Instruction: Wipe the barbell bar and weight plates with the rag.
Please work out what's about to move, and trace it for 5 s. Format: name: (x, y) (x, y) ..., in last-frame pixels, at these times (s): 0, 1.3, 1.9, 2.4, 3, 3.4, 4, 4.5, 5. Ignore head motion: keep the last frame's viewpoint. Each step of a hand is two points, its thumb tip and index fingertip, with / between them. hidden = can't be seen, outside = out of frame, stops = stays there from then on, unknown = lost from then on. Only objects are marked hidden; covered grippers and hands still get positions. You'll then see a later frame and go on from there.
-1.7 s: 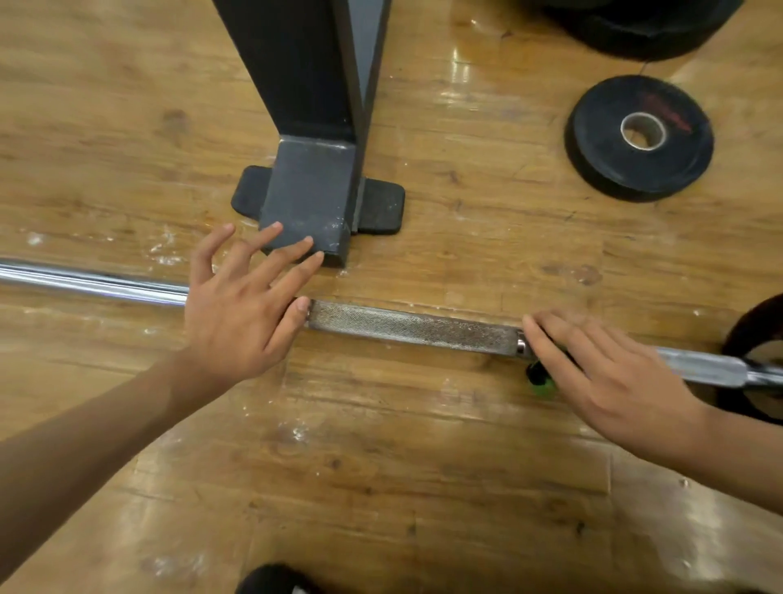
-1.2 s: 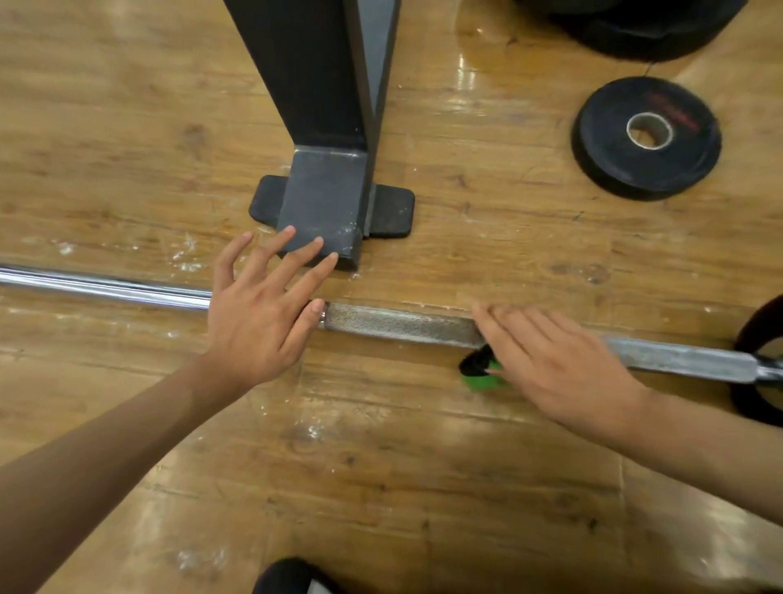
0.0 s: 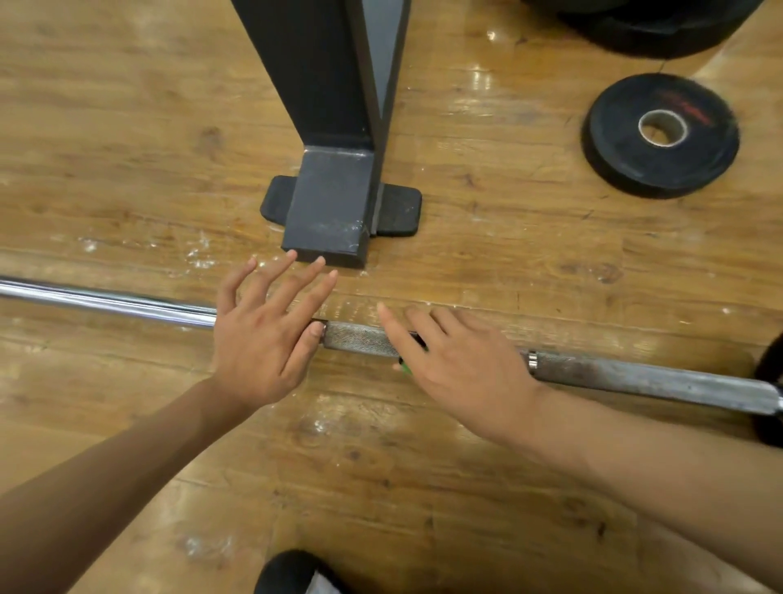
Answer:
green rag with black trim: (414, 353) (431, 359) (371, 393) (339, 402) (380, 347) (489, 326) (485, 308) (407, 288) (449, 300)
steel barbell with black end plates: (135, 307) (151, 299) (119, 341) (112, 357) (142, 311) (196, 277) (143, 267) (132, 267) (132, 268)
left hand: (318, 309)/(328, 264) (319, 303)/(332, 261) (308, 353)/(315, 299) (306, 370)/(314, 312) (315, 315)/(319, 262) (325, 293)/(300, 258) (244, 328)/(245, 271) (192, 273)/(191, 221) (191, 283)/(188, 227)
right hand: (416, 342)/(384, 298) (443, 363)/(432, 311) (398, 390)/(380, 338) (370, 397)/(351, 353) (380, 363)/(383, 303) (485, 347)/(468, 291) (469, 288)/(491, 251) (387, 280)/(415, 255) (440, 301)/(460, 292)

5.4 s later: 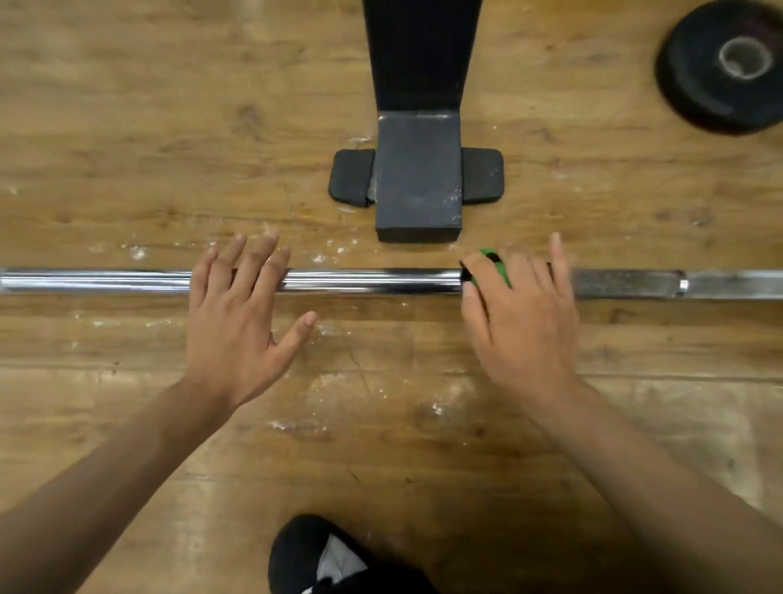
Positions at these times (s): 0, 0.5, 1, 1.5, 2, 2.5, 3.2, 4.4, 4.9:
green rag with black trim: (492, 267) (498, 312) (502, 373) (540, 427) (554, 384) (502, 329) (545, 318) (340, 291) (556, 331)
steel barbell with black end plates: (232, 280) (234, 309) (215, 355) (245, 409) (235, 372) (232, 328) (241, 344) (235, 316) (229, 350)
left hand: (315, 301)/(280, 251) (387, 334)/(362, 274) (381, 395)/(356, 326) (373, 441)/(358, 369) (381, 403)/(350, 346) (386, 352)/(354, 308) (320, 316)/(302, 263) (267, 308)/(253, 267) (401, 323)/(391, 266)
right hand: (475, 275)/(477, 255) (425, 300)/(423, 285) (404, 347)/(407, 334) (441, 385)/(438, 386) (450, 339)/(452, 343) (536, 310)/(525, 299) (522, 317)/(514, 320) (334, 316)/(334, 308) (542, 331)/(531, 301)

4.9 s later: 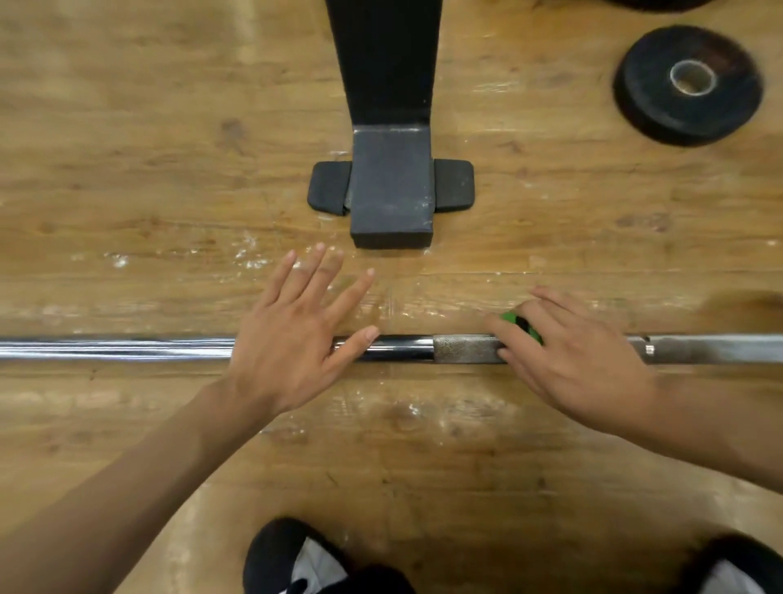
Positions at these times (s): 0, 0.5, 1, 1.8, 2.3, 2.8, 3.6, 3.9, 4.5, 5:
green rag with black trim: (522, 327) (599, 401) (593, 404) (497, 348) (410, 322) (436, 310) (209, 325) (303, 319) (168, 330) (199, 328)
steel barbell with black end plates: (202, 349) (215, 408) (225, 422) (239, 367) (281, 343) (250, 336) (205, 331) (205, 335) (223, 342) (218, 334)
left hand: (372, 322)/(365, 269) (367, 389)/(348, 321) (366, 403)/(343, 334) (367, 347)/(343, 288) (320, 349)/(297, 288) (178, 354)/(168, 293) (138, 318)/(150, 267) (133, 321)/(149, 277) (137, 322)/(151, 275) (135, 309)/(146, 264)
right hand: (508, 328)/(499, 300) (610, 405)/(560, 370) (591, 424)/(557, 375) (485, 367)/(477, 334) (413, 346)/(399, 311) (434, 328)/(421, 290) (195, 331)/(214, 301) (295, 315)/(316, 301) (149, 328)/(181, 325) (185, 324)/(219, 327)

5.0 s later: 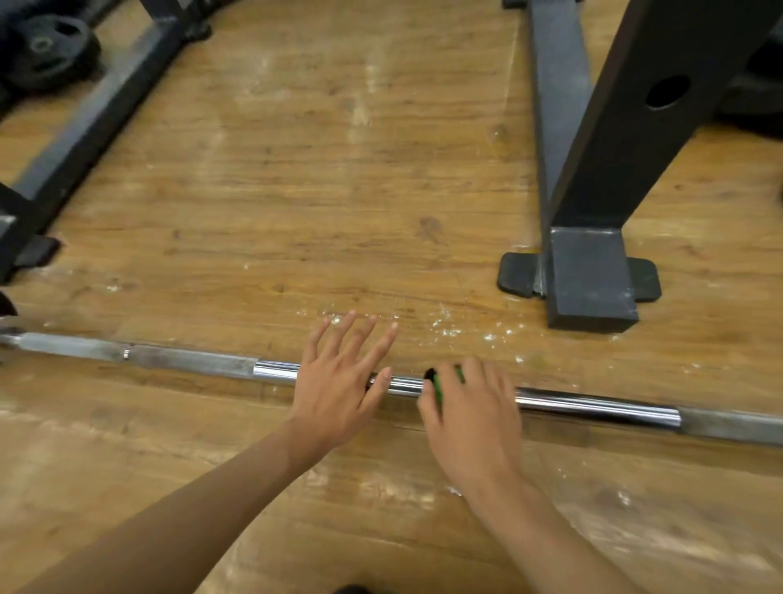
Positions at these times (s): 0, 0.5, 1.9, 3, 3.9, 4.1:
green rag with black trim: (442, 383) (417, 377) (542, 453) (560, 475) (431, 328) (546, 336)
steel barbell with black end plates: (453, 391) (454, 393) (447, 455) (441, 468) (458, 340) (453, 335)
left hand: (387, 360)/(388, 324) (386, 363)/(386, 325) (382, 434)/(375, 381) (377, 439)/(370, 393) (398, 308)/(392, 271) (395, 307)/(393, 271)
right hand: (441, 378)/(450, 384) (408, 371)/(412, 361) (543, 482)/(522, 423) (567, 496)/(549, 437) (424, 346)/(435, 315) (538, 347)/(546, 312)

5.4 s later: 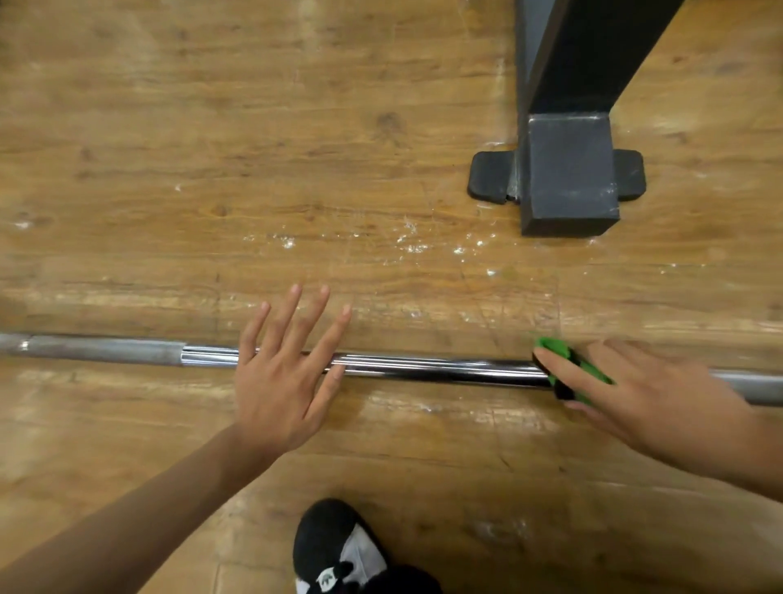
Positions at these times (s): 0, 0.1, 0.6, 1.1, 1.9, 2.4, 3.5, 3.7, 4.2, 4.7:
green rag with black trim: (569, 366) (542, 371) (545, 390) (482, 344) (422, 278) (447, 287) (347, 287) (205, 279) (307, 261) (271, 216)
steel barbell with black end plates: (416, 369) (416, 379) (407, 390) (407, 347) (423, 286) (404, 288) (333, 295) (330, 296) (364, 271) (355, 224)
left hand: (338, 351)/(340, 300) (336, 362)/(339, 311) (334, 374)/(335, 321) (337, 330)/(337, 281) (351, 284)/(318, 245) (224, 312)/(214, 256) (162, 267)/(171, 231) (163, 267)/(172, 233) (185, 235)/(190, 212) (187, 198)/(202, 178)
right hand: (570, 393)/(545, 336) (534, 391)/(516, 340) (555, 406)/(529, 353) (490, 368)/(474, 315) (417, 295)/(423, 267) (435, 289)/(447, 265) (342, 280)/(362, 281) (188, 284)/(209, 272) (296, 255)/(314, 248) (259, 215)/(279, 204)

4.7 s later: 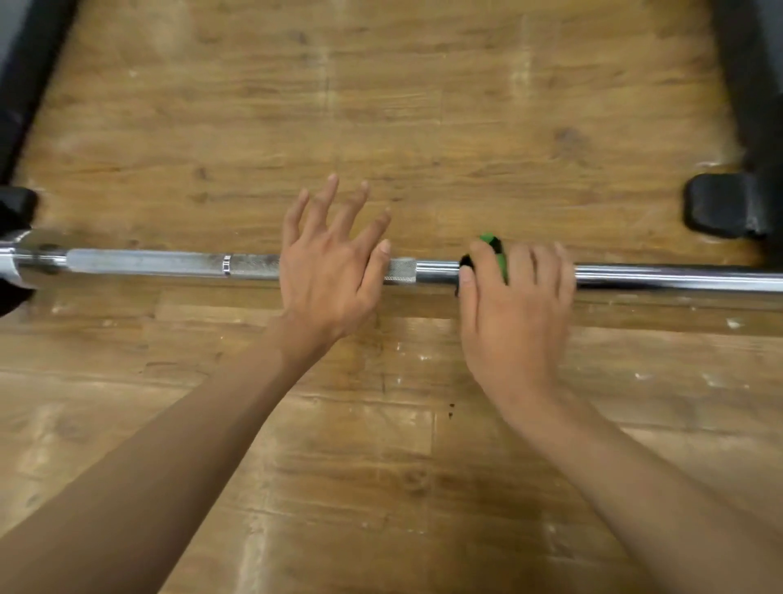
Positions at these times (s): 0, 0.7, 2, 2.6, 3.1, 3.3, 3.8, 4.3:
green rag with black trim: (488, 260) (538, 238) (546, 403) (433, 492) (481, 539) (454, 490) (475, 383) (499, 331)
steel barbell with black end plates: (630, 277) (641, 241) (715, 439) (718, 560) (741, 578) (722, 531) (704, 414) (679, 345)
left hand: (380, 236)/(379, 209) (386, 206)/(381, 185) (398, 396)/(366, 331) (385, 483)/(369, 399) (381, 474)/(360, 397) (382, 440)/(364, 366) (388, 341)/(365, 281) (388, 285)/(375, 240)
right hand: (481, 260)/(490, 244) (532, 229)/(544, 217) (550, 376)/(547, 390) (427, 521)/(436, 460) (457, 528)/(453, 447) (446, 491)/(461, 451) (468, 403)/(472, 351) (475, 324)/(480, 304)

